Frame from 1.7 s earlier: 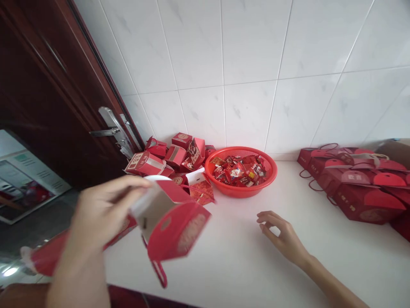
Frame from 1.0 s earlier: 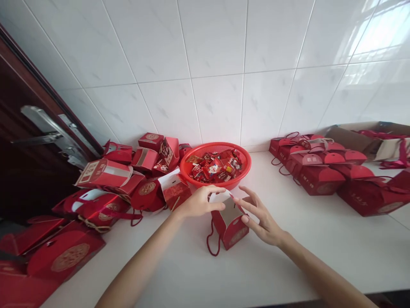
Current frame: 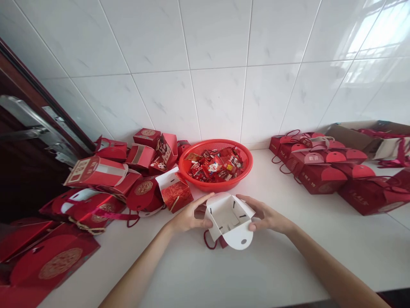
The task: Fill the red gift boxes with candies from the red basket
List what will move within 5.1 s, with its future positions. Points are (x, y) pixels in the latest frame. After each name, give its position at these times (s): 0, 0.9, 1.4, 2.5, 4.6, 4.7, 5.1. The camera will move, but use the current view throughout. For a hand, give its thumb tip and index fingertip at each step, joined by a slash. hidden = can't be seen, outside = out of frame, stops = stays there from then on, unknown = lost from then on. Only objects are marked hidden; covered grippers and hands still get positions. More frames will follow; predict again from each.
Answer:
small red gift box with cord handles: (229, 222) (225, 214) stops
left hand: (213, 226)/(215, 193) (204, 199)/(206, 190) (216, 174)/(217, 162) (212, 166)/(217, 163) (218, 164)/(216, 161) (219, 164)/(217, 161) (215, 165)/(214, 162)
right hand: (250, 228)/(233, 199) (252, 189)/(247, 183) (231, 148)/(231, 149) (229, 153)/(228, 152) stops

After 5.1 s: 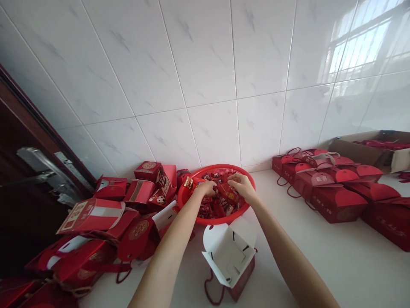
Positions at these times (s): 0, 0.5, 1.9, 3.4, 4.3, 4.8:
left hand: (218, 193)/(216, 190) (220, 190)/(221, 186) (217, 189)/(220, 177) (215, 185)/(213, 183) (221, 185)/(220, 183) (216, 190)/(219, 191)

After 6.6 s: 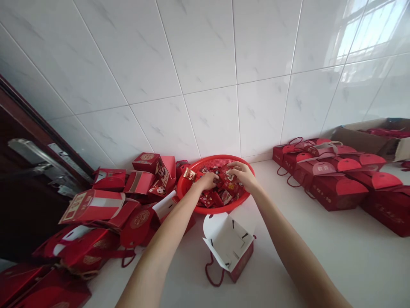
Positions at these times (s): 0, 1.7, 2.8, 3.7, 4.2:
handful of small wrapped candies: (231, 176) (233, 176) (231, 176) (227, 182) (228, 204)
red candy packet with gold emblem: hidden hidden (215, 170) (208, 178) (202, 211)
right hand: (228, 171)/(227, 167) (229, 170)/(229, 165) (226, 172)/(225, 168) (219, 179)/(217, 172) (228, 217)/(222, 213)

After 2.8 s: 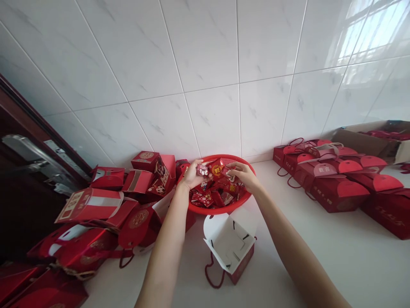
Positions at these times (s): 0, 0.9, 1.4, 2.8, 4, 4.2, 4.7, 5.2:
small red gift box with cord handles: (231, 247) (231, 247) (231, 247) (231, 247) (231, 257) (233, 259) stops
handful of small wrapped candies: (232, 176) (228, 183) (230, 205) (231, 262) hidden hidden hidden hidden
red candy packet with gold emblem: (216, 170) (209, 178) (203, 212) (230, 239) (227, 263) (227, 263) hidden hidden
left hand: (205, 158)/(208, 164) (205, 177)/(204, 174) (204, 200)/(203, 207) (217, 218)/(215, 220) (217, 249)/(220, 218) (220, 241)/(221, 220) (227, 237)/(218, 214) (232, 252)/(232, 235)
right hand: (227, 173)/(226, 168) (221, 180)/(219, 173) (230, 219)/(223, 214) (238, 212)/(232, 222) (247, 269)/(237, 251) (251, 274)/(239, 258) (250, 262)/(242, 242) (249, 244)/(241, 225)

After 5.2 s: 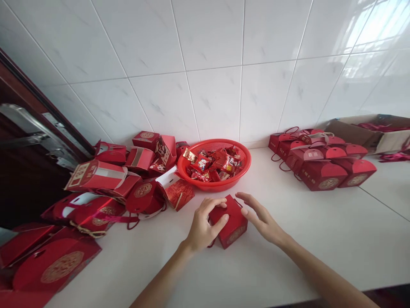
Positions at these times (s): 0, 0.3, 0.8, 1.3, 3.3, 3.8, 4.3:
small red gift box with cord handles: (228, 222) (225, 220) (221, 223) (227, 242) hidden (374, 194) (374, 194)
left hand: (226, 214)/(227, 202) (222, 211)/(216, 192) (219, 208)/(211, 192) (211, 184)/(218, 175) (207, 210)/(210, 205) (210, 210)/(212, 206) (140, 212)/(142, 190)
right hand: (241, 208)/(234, 196) (240, 206)/(234, 200) (252, 198)/(250, 191) (236, 195)/(235, 186) unknown

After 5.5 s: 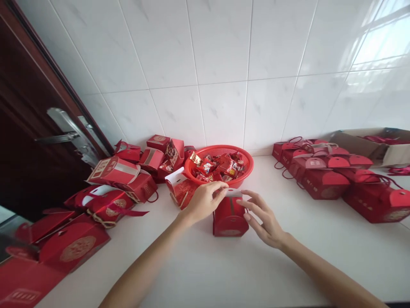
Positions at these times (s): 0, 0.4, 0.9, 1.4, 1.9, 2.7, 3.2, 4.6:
red gift box with rounded flaps and gold emblem: (230, 215) (226, 222) (221, 221) (217, 217) (220, 217) (227, 218) stops
pinkish-red candy packet with pale print: hidden hidden hidden hidden hidden (216, 175) (232, 163) (252, 182)
left hand: (227, 190)/(231, 191) (222, 195)/(231, 200) (219, 197)/(227, 202) (209, 193)/(217, 198) (199, 210)/(220, 202) (213, 179)/(219, 179) (223, 164)/(226, 165) (209, 181)/(213, 177)
right hand: (247, 213)/(236, 203) (240, 216)/(224, 205) (225, 209)/(220, 204) (241, 208)/(238, 207) (241, 205)/(233, 200) (248, 190)/(240, 189) (254, 184)/(246, 185) (256, 181)/(258, 189)

